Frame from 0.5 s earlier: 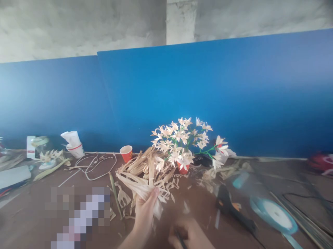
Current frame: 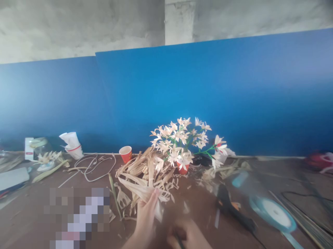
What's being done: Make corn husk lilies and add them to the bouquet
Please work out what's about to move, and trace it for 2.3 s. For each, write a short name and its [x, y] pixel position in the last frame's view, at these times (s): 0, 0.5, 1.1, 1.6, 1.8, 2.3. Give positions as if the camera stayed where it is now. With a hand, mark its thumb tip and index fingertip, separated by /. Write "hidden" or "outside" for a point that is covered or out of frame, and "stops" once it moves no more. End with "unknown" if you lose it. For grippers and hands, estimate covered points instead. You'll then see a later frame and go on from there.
pale corn husk piece: [141, 191] [144, 191] [154, 197] [147, 190] [149, 189] [147, 184]
black-handled scissors: [179, 239] [186, 216] [187, 208] [188, 199] [190, 196] [188, 198]
left hand: [159, 189]/[159, 192] [159, 188]/[160, 188] [170, 198]/[171, 202] [158, 187]/[158, 189] [158, 189]/[158, 190] [156, 186]/[155, 185]
right hand: [172, 241]/[170, 243] [174, 232]/[177, 225] [174, 214]/[178, 208] [194, 207]/[186, 201] [200, 209]/[190, 198] [197, 207]/[187, 201]

